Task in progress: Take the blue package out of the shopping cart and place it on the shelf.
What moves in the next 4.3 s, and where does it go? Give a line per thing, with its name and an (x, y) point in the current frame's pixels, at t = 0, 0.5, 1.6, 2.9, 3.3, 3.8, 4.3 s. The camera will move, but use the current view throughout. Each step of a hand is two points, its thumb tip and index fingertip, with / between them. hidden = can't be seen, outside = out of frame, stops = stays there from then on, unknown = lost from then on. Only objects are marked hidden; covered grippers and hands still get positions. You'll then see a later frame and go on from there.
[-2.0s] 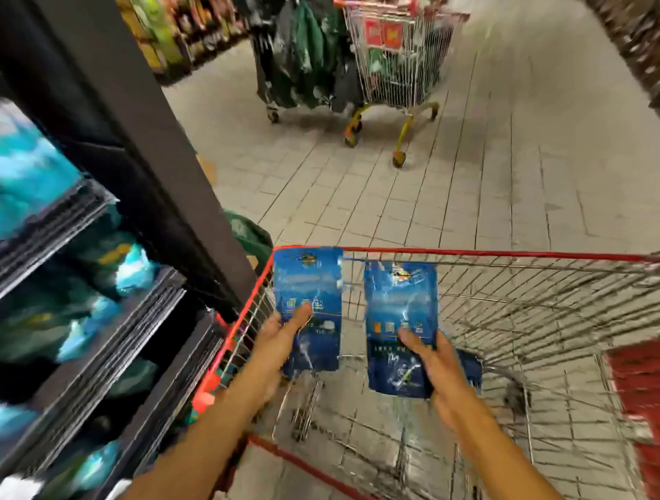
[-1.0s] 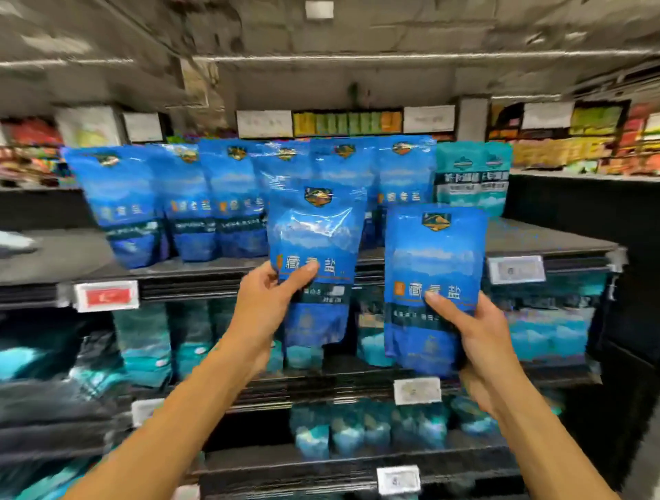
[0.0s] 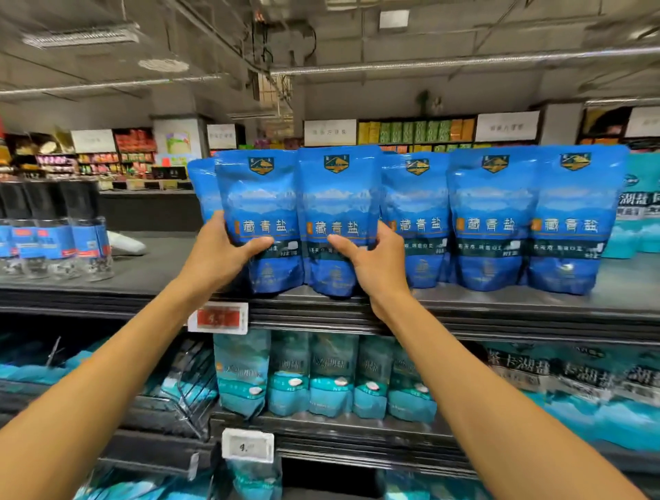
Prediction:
left hand: (270, 240)/(252, 225) (272, 249)/(246, 231) (329, 302)/(328, 308) unknown
right hand: (331, 237)/(344, 232) (326, 249)/(370, 241) (443, 292)/(448, 302) unknown

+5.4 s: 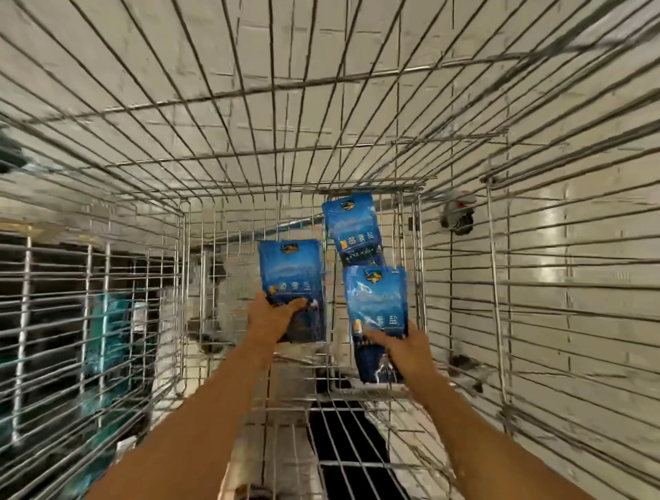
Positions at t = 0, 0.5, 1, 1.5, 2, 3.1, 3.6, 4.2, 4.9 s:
blue salt pouch: (292, 289) outside hidden hidden hidden hidden hidden hidden hidden
blue salt pouch: (377, 323) (334, 379) hidden hidden hidden hidden hidden hidden hidden
left hand: (302, 300)/(285, 293) (38, 439)/(43, 372) unknown
right hand: (366, 331)/(376, 318) (330, 360)/(345, 330) unknown

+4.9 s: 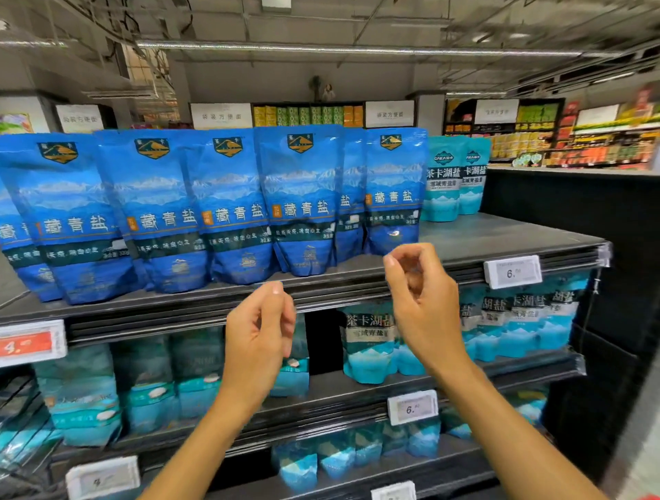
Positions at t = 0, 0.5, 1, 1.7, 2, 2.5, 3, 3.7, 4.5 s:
blue salt pouch: hidden outside outside outside outside outside outside outside (429, 294)
left hand: (276, 284)/(290, 322) (537, 433)/(562, 487) outside outside outside outside outside (651, 495)/outside (252, 314)/(279, 348)
right hand: (388, 258)/(390, 265) outside outside outside outside outside outside outside (424, 319)/(426, 289)

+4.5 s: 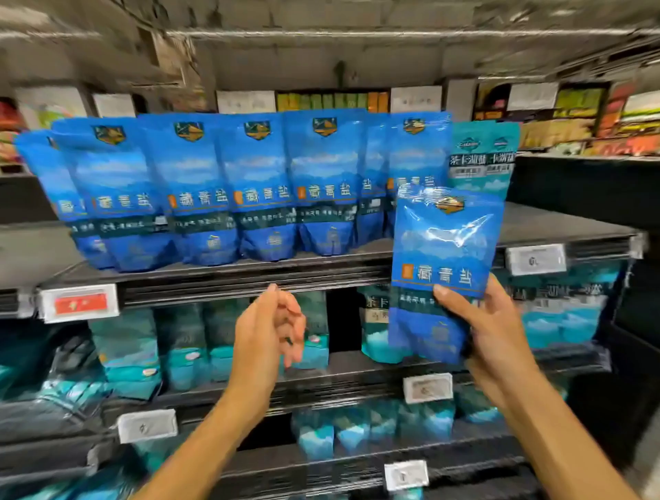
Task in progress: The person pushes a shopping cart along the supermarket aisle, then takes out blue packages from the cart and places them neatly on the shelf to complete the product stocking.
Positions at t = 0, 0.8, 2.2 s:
blue salt pouch: (441, 274) (407, 178) (395, 179)
left hand: (273, 285)/(298, 316) (246, 290)/(274, 319) (248, 296)/(276, 324)
right hand: (435, 296)/(439, 269) (397, 206)/(405, 185) (390, 209)/(425, 202)

